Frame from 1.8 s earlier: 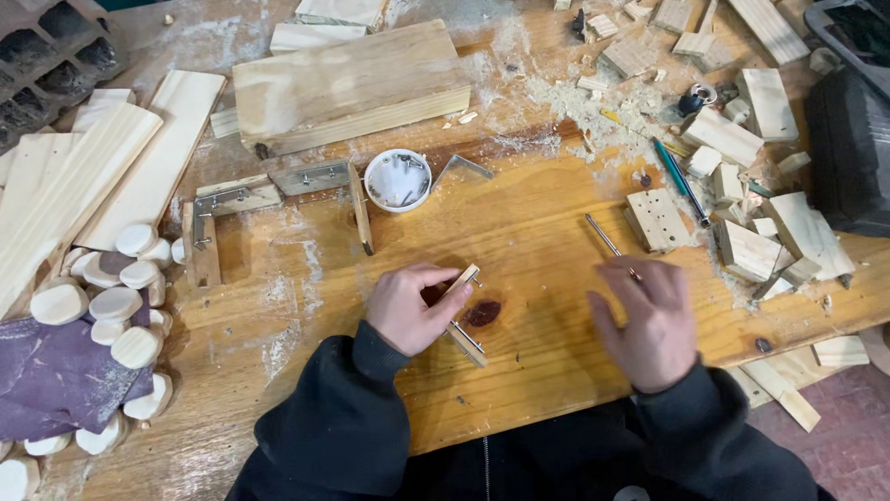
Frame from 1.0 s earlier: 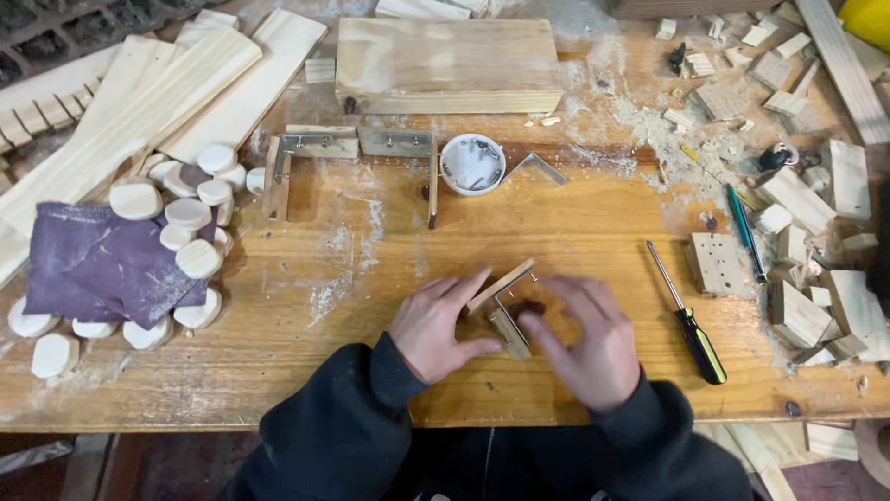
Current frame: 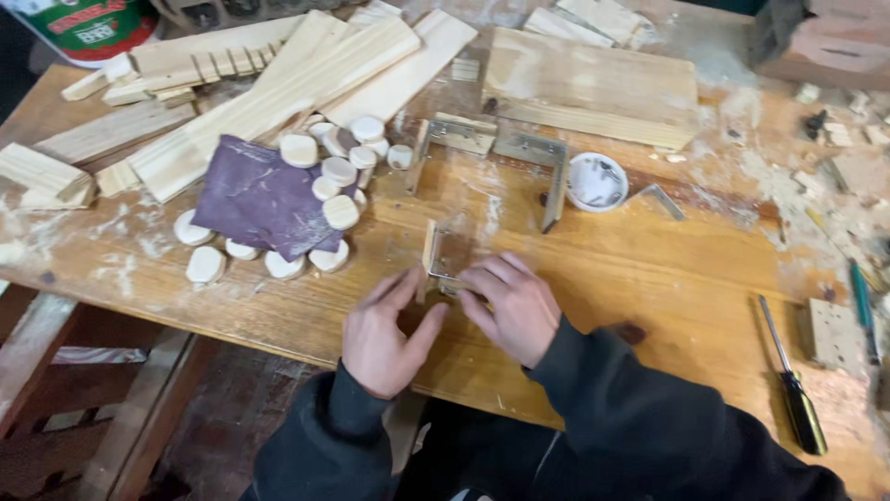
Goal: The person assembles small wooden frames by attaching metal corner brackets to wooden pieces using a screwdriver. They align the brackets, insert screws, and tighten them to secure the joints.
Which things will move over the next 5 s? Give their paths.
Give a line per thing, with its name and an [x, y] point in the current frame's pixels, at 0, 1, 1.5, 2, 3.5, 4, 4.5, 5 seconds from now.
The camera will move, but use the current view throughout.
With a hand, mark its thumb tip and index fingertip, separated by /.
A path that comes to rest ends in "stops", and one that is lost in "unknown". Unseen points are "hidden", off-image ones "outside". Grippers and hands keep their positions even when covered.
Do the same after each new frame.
wooden corner assembly with metal bracket: [435, 267] [403, 233] [401, 231] hidden [407, 233] stops
left hand: [446, 306]/[425, 265] [399, 242]/[392, 220] [402, 243]/[384, 217] [482, 254]/[446, 217] [396, 260]/[396, 220] [428, 247]/[409, 208] [725, 357]/[723, 323] [722, 307]/[718, 283]
right hand: [460, 289]/[462, 279] [424, 247]/[420, 240] [423, 246]/[418, 233] [535, 288]/[532, 270] [442, 254]/[430, 235] [463, 265]/[454, 230] [700, 365]/[701, 335] [752, 361]/[750, 339]

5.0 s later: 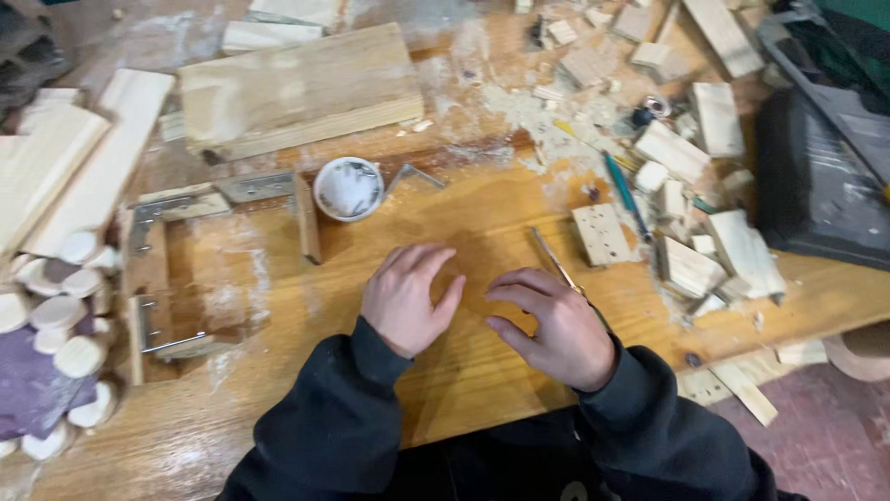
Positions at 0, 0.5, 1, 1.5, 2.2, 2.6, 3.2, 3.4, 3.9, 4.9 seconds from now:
metal L-shaped corner bracket: [410, 173] [410, 173] [415, 195] [422, 242] [427, 256] [430, 264] [430, 264] [430, 264] [430, 264] [473, 249]
small wooden block with drilled holes: [602, 234] [602, 234] [602, 234] [602, 234] [602, 234] [602, 234] [578, 265] [527, 307] [455, 327] [422, 325]
left hand: [460, 275]/[455, 251] [404, 218]/[391, 189] [399, 223]/[394, 199] [391, 274]/[388, 276] [477, 281]/[471, 261] [591, 272]/[585, 211] [555, 294]/[579, 217] [492, 334]/[530, 263] [413, 303]/[399, 270] [433, 305]/[393, 238]
right hand: [492, 319]/[483, 300] [447, 207]/[453, 178] [448, 208]/[450, 209] [457, 258]/[459, 263] [507, 291]/[508, 288] [617, 268]/[644, 243] [608, 275]/[622, 266] [553, 298]/[561, 266] [478, 324]/[484, 307] [464, 261]/[460, 239]

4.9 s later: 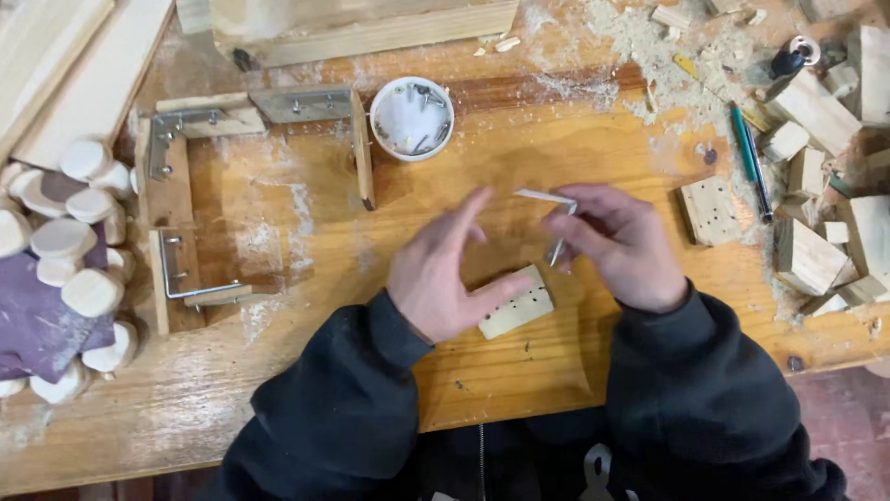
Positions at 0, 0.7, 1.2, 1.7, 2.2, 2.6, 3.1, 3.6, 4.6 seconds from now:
metal L-shaped corner bracket: [565, 210] [575, 205] [572, 209] [549, 226] [565, 217] [546, 240] [491, 233] [486, 239] [497, 228]
small wooden block with drilled holes: [515, 302] [545, 301] [512, 243] [514, 250] [503, 243] [514, 261] [503, 254] [511, 250] [525, 248]
left hand: [531, 280]/[485, 189] [531, 333]/[547, 266] [503, 280]/[500, 217] [512, 268]/[505, 219] [501, 256]/[497, 209] [514, 272]/[517, 229] [502, 252]/[497, 218] [512, 252]/[499, 207] [505, 245]/[508, 203]
right hand: [557, 224]/[554, 197] [566, 209]/[560, 191] [571, 208]/[566, 196] [550, 220]/[558, 214] [564, 220]/[576, 202] [547, 233]/[551, 218] [517, 268]/[523, 222] [537, 245]/[534, 221] [547, 238]/[542, 221]

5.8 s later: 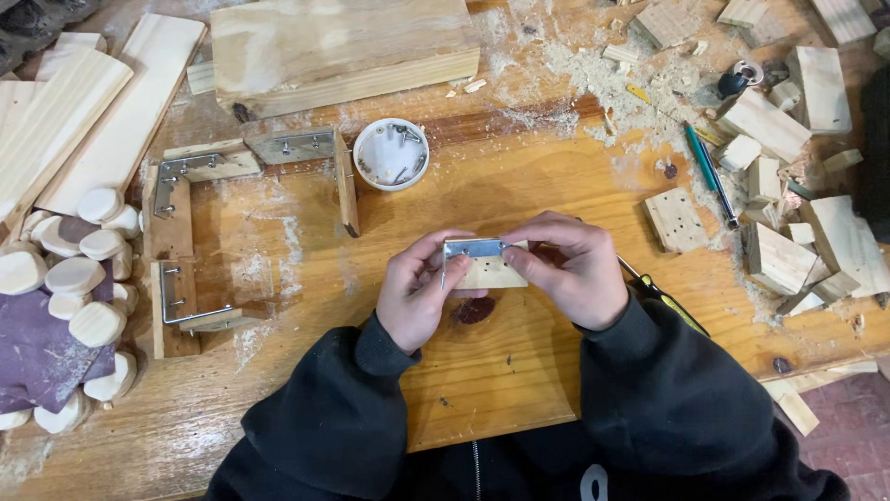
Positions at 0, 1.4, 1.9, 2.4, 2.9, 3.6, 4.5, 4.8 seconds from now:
metal L-shaped corner bracket: [462, 249] [457, 249] [421, 233] [402, 228] [406, 231] [407, 227] [423, 244] [428, 245]
small wooden block with drilled holes: [487, 264] [480, 261] [444, 243] [428, 230] [433, 231] [432, 230] [439, 240] [445, 241]
small metal screw: hidden hidden hidden hidden hidden [382, 121] [425, 238] [429, 240]
left hand: [466, 259]/[470, 235] [458, 257]/[452, 237] [431, 237]/[423, 223] [403, 235]/[396, 229] [407, 236]/[397, 232] [408, 236]/[398, 230] [430, 244]/[422, 225] [423, 250]/[419, 229]
right hand: [508, 255]/[502, 240] [503, 253]/[496, 235] [433, 196]/[423, 191] [405, 135]/[404, 135] [418, 147]/[405, 146] [400, 127]/[387, 124] [437, 236]/[432, 244] [438, 240]/[428, 236]

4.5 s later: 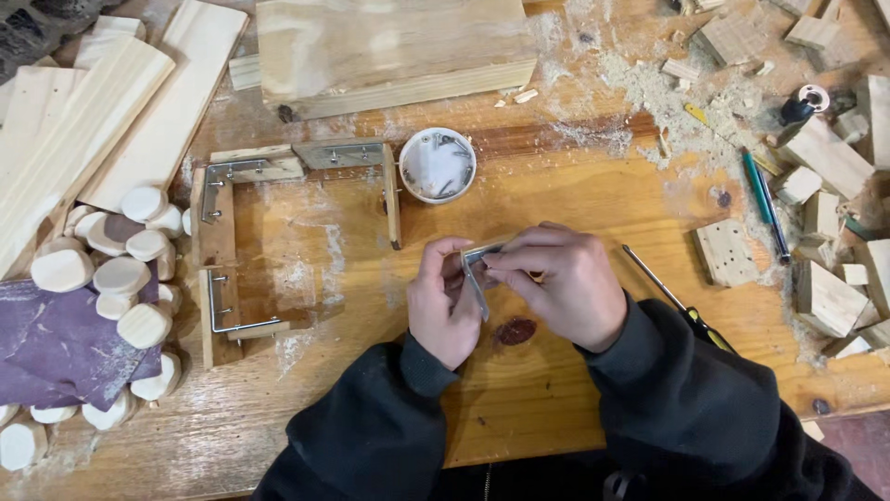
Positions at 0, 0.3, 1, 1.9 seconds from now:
metal L-shaped corner bracket: [473, 264] [478, 266] [494, 259] [529, 282]
small wooden block with drilled holes: [489, 262] [495, 264] [519, 261] [549, 272]
small metal screw: [483, 266] [487, 269] [500, 265] [532, 277]
left hand: [480, 265]/[473, 246] [471, 271]/[470, 250] [501, 279]/[488, 247] [553, 348]/[525, 260]
right hand: [494, 264]/[490, 273] [495, 269]/[487, 266] [529, 248]/[526, 235] [614, 311]/[606, 306]

